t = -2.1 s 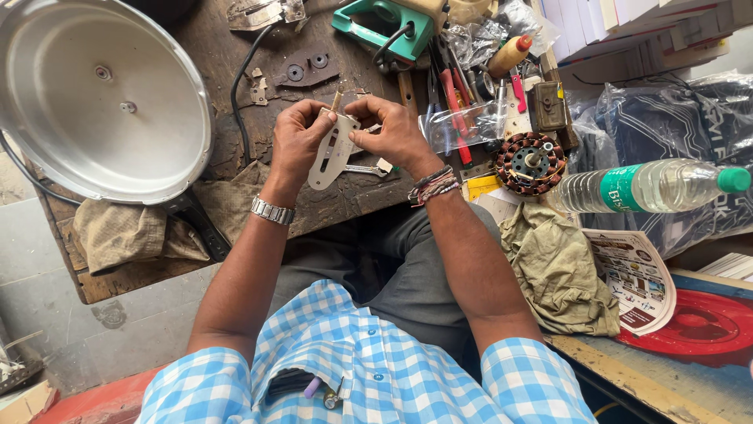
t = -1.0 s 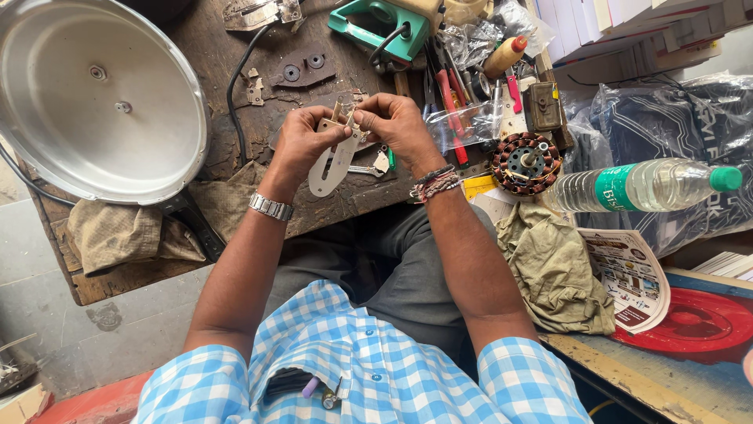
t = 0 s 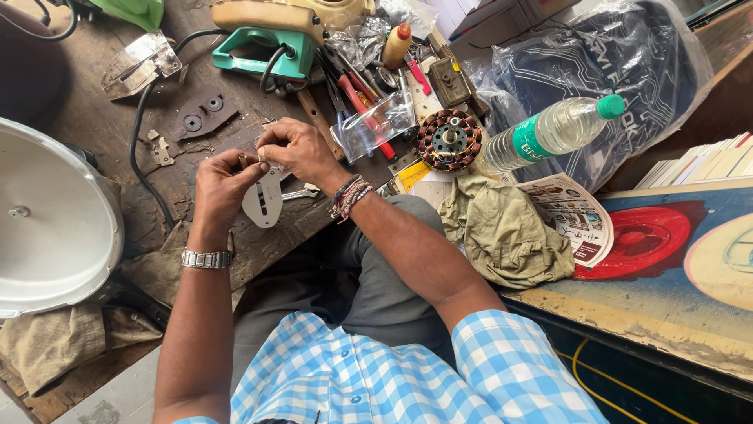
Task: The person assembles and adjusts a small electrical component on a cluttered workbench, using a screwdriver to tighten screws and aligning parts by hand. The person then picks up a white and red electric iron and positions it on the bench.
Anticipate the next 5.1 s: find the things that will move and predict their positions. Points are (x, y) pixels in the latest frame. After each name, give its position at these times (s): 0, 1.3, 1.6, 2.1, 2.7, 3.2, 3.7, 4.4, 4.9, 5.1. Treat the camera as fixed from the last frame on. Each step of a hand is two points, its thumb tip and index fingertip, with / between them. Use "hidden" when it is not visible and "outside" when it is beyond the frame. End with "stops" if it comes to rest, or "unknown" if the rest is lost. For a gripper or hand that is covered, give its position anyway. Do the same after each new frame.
white slotted mica heating element: (262, 194) (262, 192) (250, 164) (251, 163) (253, 160) (261, 158) stops
left hand: (266, 165)/(263, 165) (268, 170)/(259, 162) (232, 176)/(222, 162) (210, 174)/(207, 166) (248, 173)/(237, 164) (268, 178)/(257, 168) (272, 178)/(249, 149) (273, 176)/(257, 155) (274, 178)/(262, 167) (271, 174)/(258, 164)
right hand: (261, 151)/(261, 149) (264, 145)/(265, 144) (281, 124)/(278, 122) (293, 140)/(283, 135) (294, 149)/(284, 147) (291, 152)/(282, 149) (296, 168)/(290, 138) (286, 167)/(282, 145) (305, 141)/(302, 129) (299, 144)/(294, 132)

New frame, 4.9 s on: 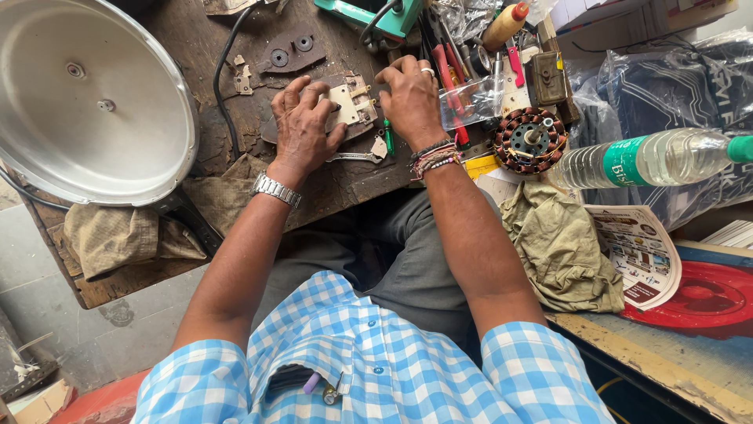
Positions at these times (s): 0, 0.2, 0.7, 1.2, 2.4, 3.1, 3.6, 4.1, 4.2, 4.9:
white slotted mica heating element: (342, 106) (337, 104) (340, 107) (336, 105) (322, 111) (324, 114) (358, 98) (357, 98) (357, 98) hidden
brown two-hole iron pressure plate: (292, 52) (292, 52) (292, 52) (292, 52) (301, 50) (316, 69) (332, 102) (333, 103) (333, 103) (321, 112)
left hand: (342, 127)/(332, 112) (340, 122)/(330, 109) (341, 123)/(328, 108) (340, 123)/(326, 110) (300, 40)/(290, 24) (310, 66)/(298, 70) (331, 104)/(322, 106) (332, 105)/(323, 105) (331, 106)/(324, 106) (313, 139)/(292, 89)
right hand: (382, 95)/(381, 82) (375, 96)/(374, 83) (367, 106)/(364, 73) (372, 92)/(377, 77) (371, 96)/(378, 76) (373, 95)/(378, 79) (371, 96)/(376, 82) (368, 100)/(373, 83) (368, 101)/(371, 83) (340, 113)/(336, 91)

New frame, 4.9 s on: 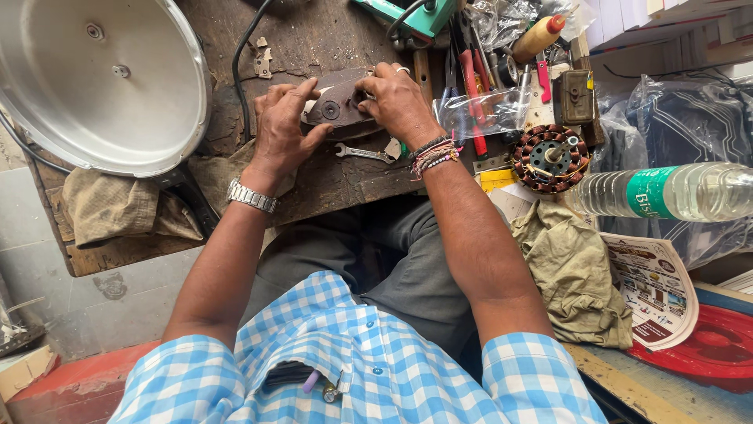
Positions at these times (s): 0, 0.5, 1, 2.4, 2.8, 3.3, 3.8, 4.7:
left hand: (330, 131)/(316, 77) (326, 126)/(315, 78) (338, 135)/(314, 96) (315, 125)/(308, 99) stops
right hand: (360, 108)/(359, 86) (355, 112)/(357, 87) (355, 112)/(358, 88) (370, 125)/(357, 69) (369, 128)/(356, 73) (368, 127)/(354, 76) stops

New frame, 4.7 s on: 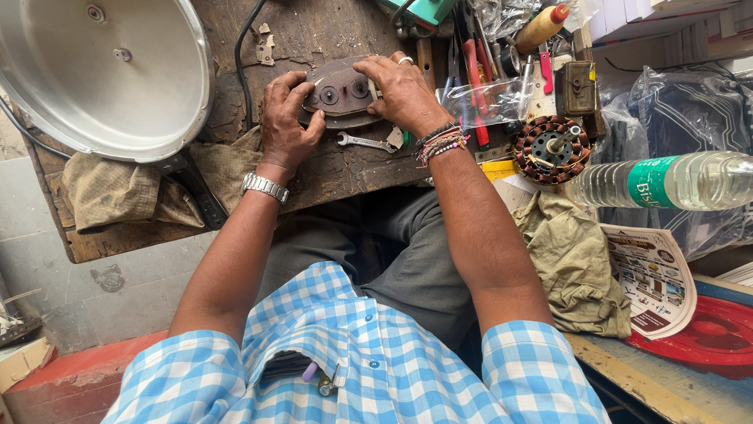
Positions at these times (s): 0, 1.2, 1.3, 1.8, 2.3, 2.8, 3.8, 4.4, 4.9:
left hand: (320, 115)/(312, 88) (313, 109)/(303, 77) (299, 102)/(284, 67) (278, 101)/(267, 69) (310, 109)/(298, 81) (328, 115)/(310, 82) (329, 107)/(314, 75) stops
right hand: (370, 114)/(356, 67) (386, 83)/(387, 62) (396, 77)/(400, 66) (389, 130)/(394, 123) (374, 128)/(382, 124) (359, 90)/(366, 83) (354, 79)/(364, 77) (354, 82)/(367, 76) (354, 86)/(361, 73)

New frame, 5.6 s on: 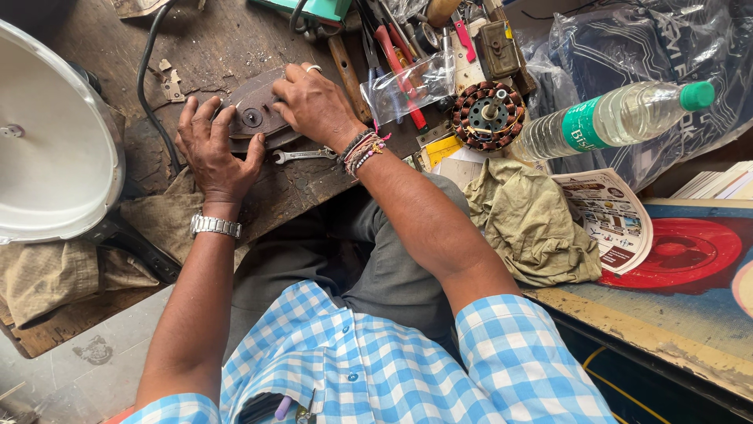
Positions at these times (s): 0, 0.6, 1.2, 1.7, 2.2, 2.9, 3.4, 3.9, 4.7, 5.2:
small steel wrench: (304, 154) (304, 154) (304, 154) (304, 154) (304, 154) (304, 154) (304, 154) (304, 154) (304, 154) (289, 165)
right hand: (275, 109)/(282, 96) (278, 108)/(281, 96) (274, 109)/(289, 99) (276, 112)/(282, 101) (278, 109)/(298, 104) (274, 114)/(285, 103) (280, 117)/(285, 106) (280, 114)/(281, 101) (274, 108)/(286, 100) (299, 156)/(293, 160)

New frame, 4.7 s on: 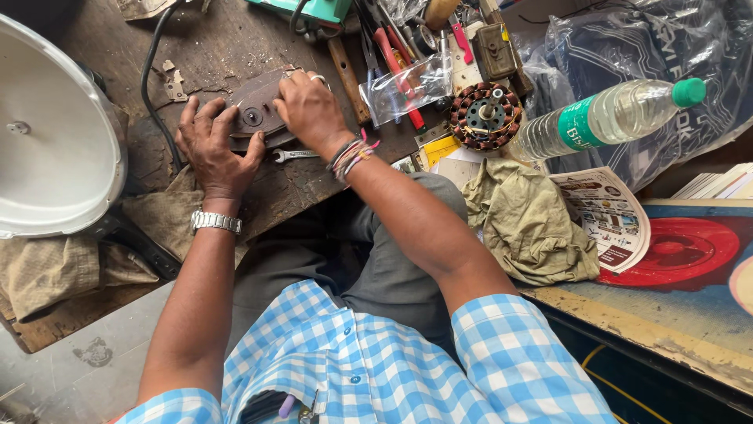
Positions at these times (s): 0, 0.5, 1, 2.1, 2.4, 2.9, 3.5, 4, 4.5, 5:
brown two-hole iron pressure plate: (261, 110) (264, 111) (261, 108) (243, 110) stops
dark metal iron soleplate: (272, 131) (269, 133) (270, 130) (255, 139) stops
right hand: (274, 103)/(286, 95) (298, 151)/(292, 155) (297, 135)/(293, 136) (250, 122)/(247, 117) (253, 118)/(249, 118) (248, 121)/(243, 114) (244, 127)/(243, 113) (242, 119)/(243, 113) (245, 121)/(243, 116) (250, 117)/(247, 114)

